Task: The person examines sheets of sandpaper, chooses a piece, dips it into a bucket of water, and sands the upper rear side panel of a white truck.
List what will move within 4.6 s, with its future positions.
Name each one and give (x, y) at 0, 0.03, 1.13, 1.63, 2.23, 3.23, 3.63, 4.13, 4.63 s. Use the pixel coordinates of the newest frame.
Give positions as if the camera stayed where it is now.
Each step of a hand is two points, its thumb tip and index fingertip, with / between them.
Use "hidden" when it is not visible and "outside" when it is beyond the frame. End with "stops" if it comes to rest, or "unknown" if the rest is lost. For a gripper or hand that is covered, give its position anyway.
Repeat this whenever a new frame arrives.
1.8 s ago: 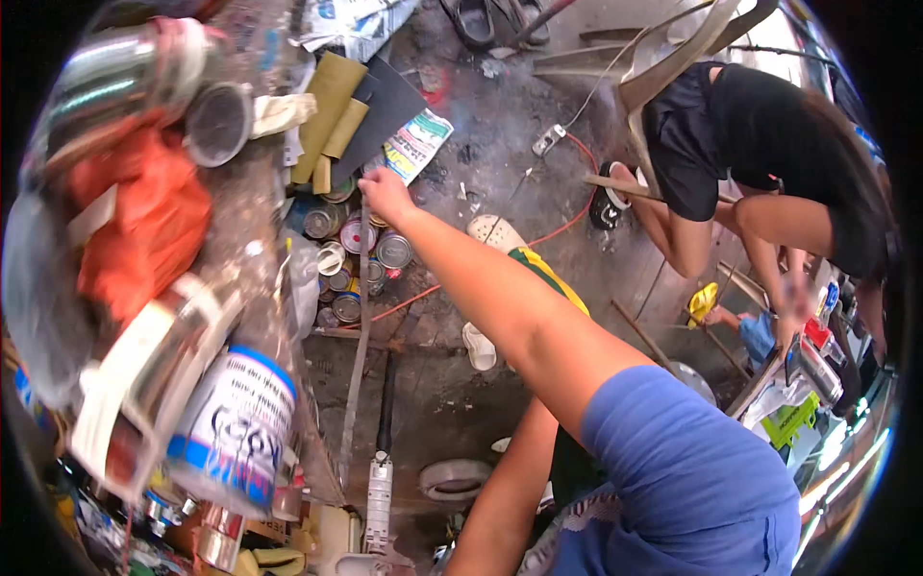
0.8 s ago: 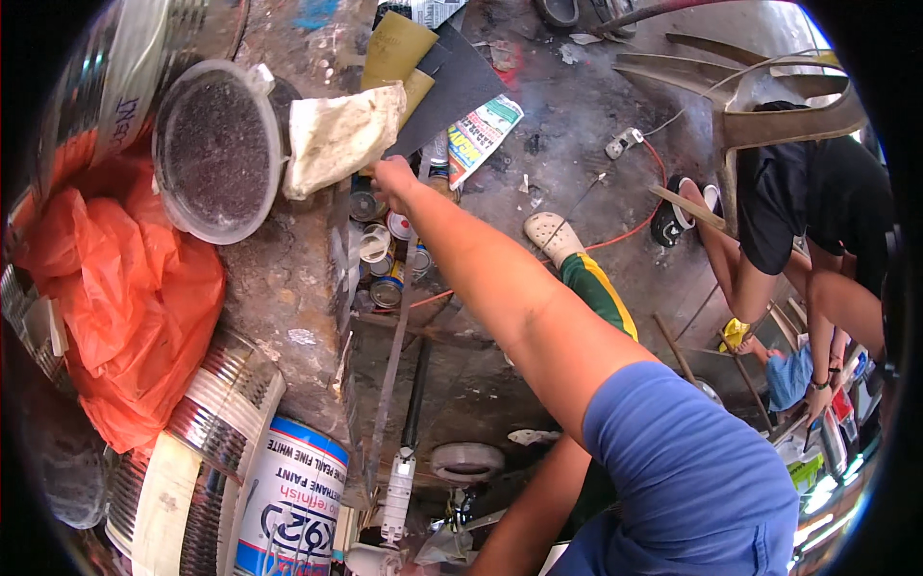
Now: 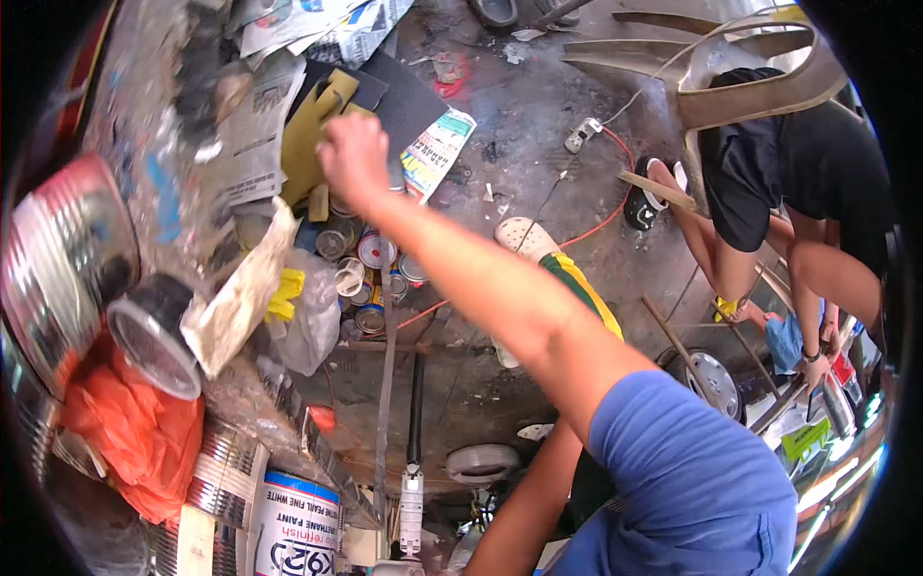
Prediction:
yellow-backed black sandpaper sheet: (304, 144) (304, 144) (294, 158) (331, 124) (317, 135) (349, 137) (370, 138) (394, 288) (376, 263)
left hand: (605, 345)/(590, 325) (603, 346)/(588, 326) (599, 340)/(583, 319) (589, 326)/(571, 306) (598, 335)/(576, 316) (588, 358)/(565, 344) (542, 364)/(517, 353) (357, 249)/(392, 230) (339, 234)/(371, 214)
right hand: (324, 143)/(333, 126) (317, 160)/(321, 144) (343, 143)/(337, 132) (361, 89)/(370, 66) (340, 119)/(360, 109) (318, 137)/(303, 92) (374, 144)/(385, 104) (443, 308)/(432, 270) (440, 325)/(430, 307)

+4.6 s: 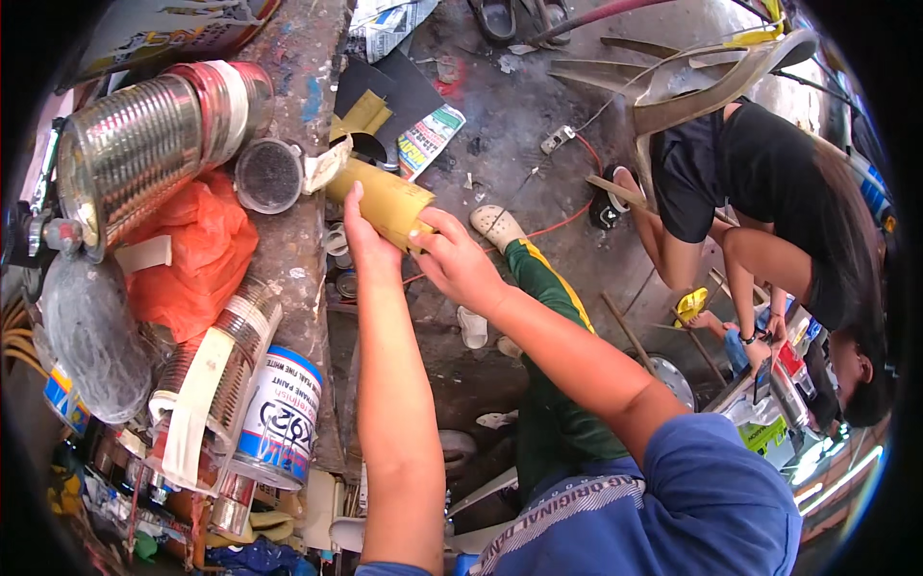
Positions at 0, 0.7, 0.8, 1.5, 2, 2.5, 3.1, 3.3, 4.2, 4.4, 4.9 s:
yellow-backed black sandpaper sheet: (381, 200) (385, 222) (387, 235) (391, 285) (387, 305) (405, 293) (467, 356) (498, 393) outside outside outside
yellow-backed black sandpaper sheet: hidden hidden hidden (395, 238) (379, 222) (377, 88) (365, 149) (365, 149) hidden hidden hidden
left hand: (351, 183)/(375, 174) (323, 224)/(340, 197) (327, 229)/(342, 204) (346, 267)/(368, 246) (321, 265)/(346, 243) (364, 279)/(388, 242) (439, 352)/(476, 334) (479, 392)/(506, 368) outside outside outside
right hand: (421, 257)/(416, 237) (436, 220)/(419, 218) (442, 216)/(415, 221) (419, 248)/(419, 242) (385, 203)/(387, 188) (359, 94)/(350, 92) (475, 280)/(473, 280) (519, 340)/(510, 341) outside outside outside

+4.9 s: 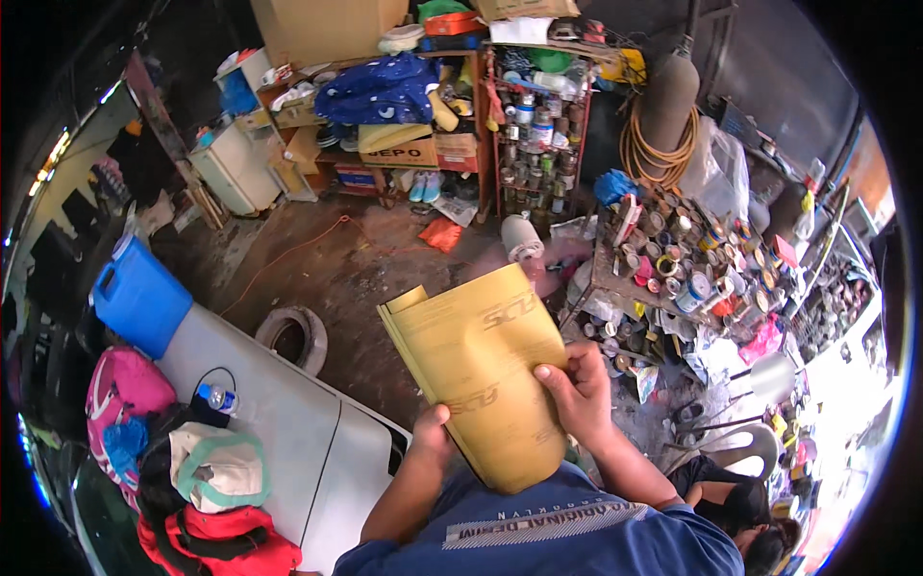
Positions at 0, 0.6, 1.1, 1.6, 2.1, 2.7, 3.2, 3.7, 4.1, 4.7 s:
yellow-backed black sandpaper sheet: (469, 377) (446, 379) (402, 378) (431, 405) (412, 373) (449, 249) (401, 278) (419, 309) (453, 313) (388, 331)
yellow-backed black sandpaper sheet: hidden (547, 366) (688, 328) (546, 336) (471, 347) (455, 423) (659, 436) (612, 449) (646, 409) (672, 346)
left hand: (442, 413)/(464, 370) (443, 414)/(469, 363) (385, 379)/(411, 333) (402, 451)/(481, 407) (416, 401)/(436, 353) (402, 262)/(417, 214) (397, 267)/(316, 246) (429, 298)/(341, 272) (466, 291)/(382, 262) (369, 312)/(302, 285)
right hand: (539, 369)/(556, 359) (612, 370)/(625, 359) (715, 354)/(713, 345) (549, 388)/(551, 362) (513, 447)/(506, 416) (642, 391)/(653, 355) (663, 429)/(656, 438) (628, 442)/(621, 453) (660, 398)/(653, 407) (603, 472)/(601, 465)

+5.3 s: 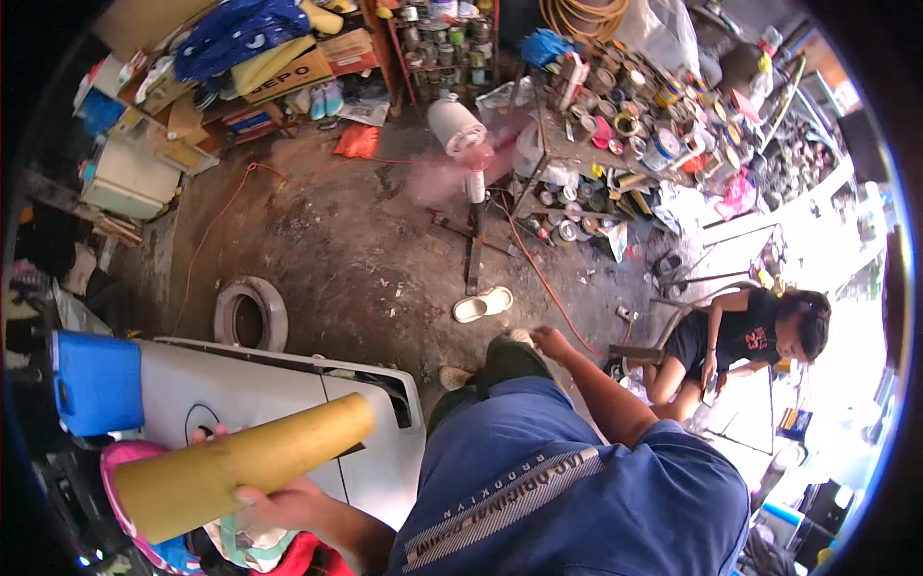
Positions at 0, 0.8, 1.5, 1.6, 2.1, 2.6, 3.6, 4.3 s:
yellow-backed black sandpaper sheet: (238, 468) (291, 532) outside outside outside outside outside outside
left hand: (230, 494)/(191, 448) (343, 521)/(291, 514) (421, 573)/outside (426, 574)/outside outside outside outside outside
right hand: (532, 339)/(530, 334) (483, 301)/(481, 304) (379, 492)/(377, 503) (387, 520)/(387, 530) outside outside outside outside

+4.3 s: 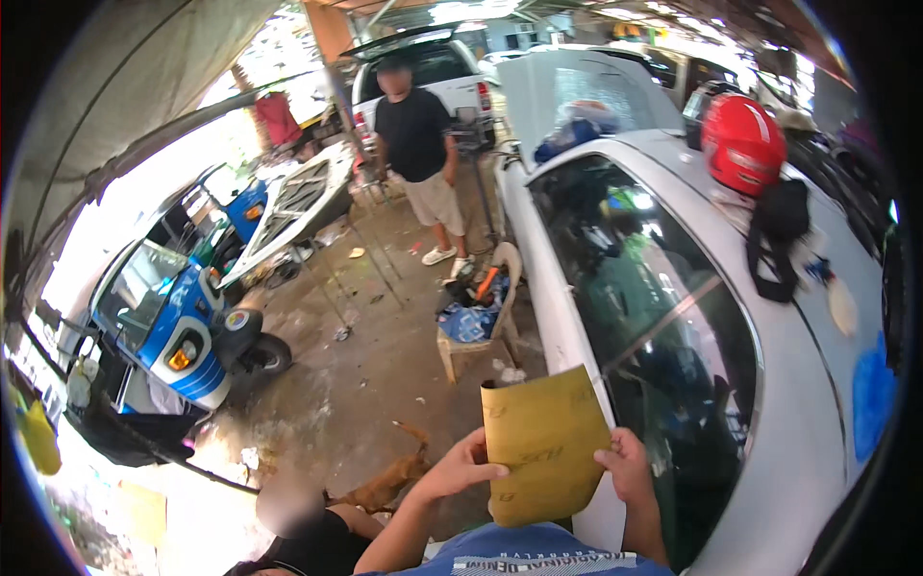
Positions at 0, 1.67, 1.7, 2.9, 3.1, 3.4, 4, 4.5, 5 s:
yellow-backed black sandpaper sheet: (545, 444) (379, 251) (371, 253) (208, 331) (200, 334) (190, 346) (190, 326) (198, 301) (216, 278)
left hand: (506, 470)/(512, 436) (363, 273)/(364, 267) (353, 276)/(354, 270) (189, 346)/(196, 346) (184, 345)/(186, 350) (182, 350)/(181, 351) (189, 325)/(190, 323) (200, 301)/(201, 301) (217, 276)/(218, 275)
right hand: (599, 457)/(600, 437) (398, 225)/(398, 243) (388, 229)/(387, 245) (230, 323)/(215, 321) (222, 324)/(207, 322) (212, 328)/(202, 322) (192, 321)/(195, 321) (199, 297)/(201, 296) (218, 277)/(220, 276)

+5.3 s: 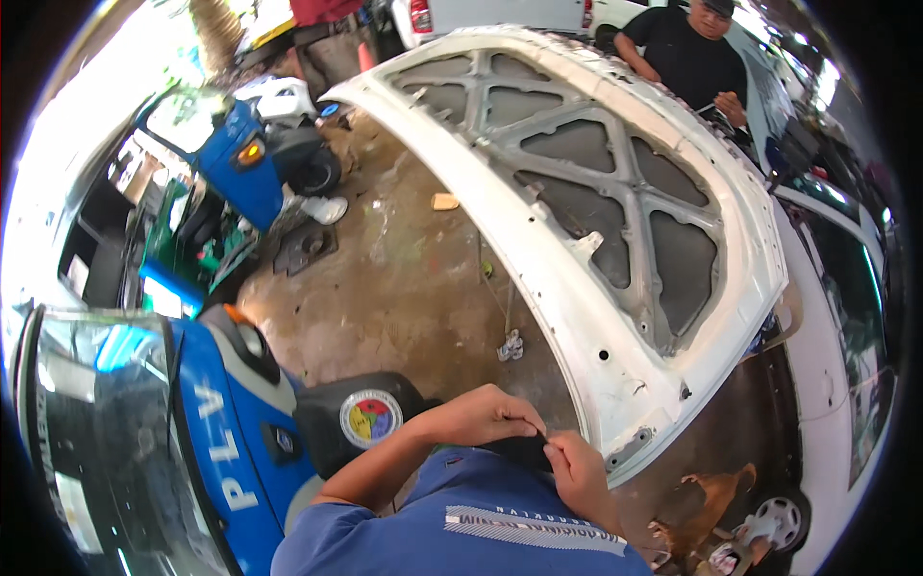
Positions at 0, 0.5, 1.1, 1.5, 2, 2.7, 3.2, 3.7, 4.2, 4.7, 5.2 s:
yellow-backed black sandpaper sheet: (525, 449) (464, 297) (305, 211) (302, 178) (304, 118) (288, 102) (327, 90) (379, 63) (406, 44) (423, 26) (422, 20)
left hand: (529, 432)/(539, 428) (472, 278)/(483, 280) (302, 211)/(309, 204) (297, 178)/(302, 172) (302, 118)/(305, 112) (289, 96)/(294, 95) (330, 83)/(333, 82) (382, 58)/(386, 60) (408, 41)/(411, 42) (424, 24)/(426, 25) (423, 17)/(425, 18)
right hand: (547, 453)/(552, 444) (490, 318)/(495, 310) (323, 204)/(321, 201) (315, 172)/(314, 170) (316, 121)/(316, 117) (294, 109)/(295, 105) (333, 102)/(342, 100) (384, 64)/(393, 66) (412, 44)/(415, 45) (429, 26)/(432, 26) (432, 16)/(433, 18)

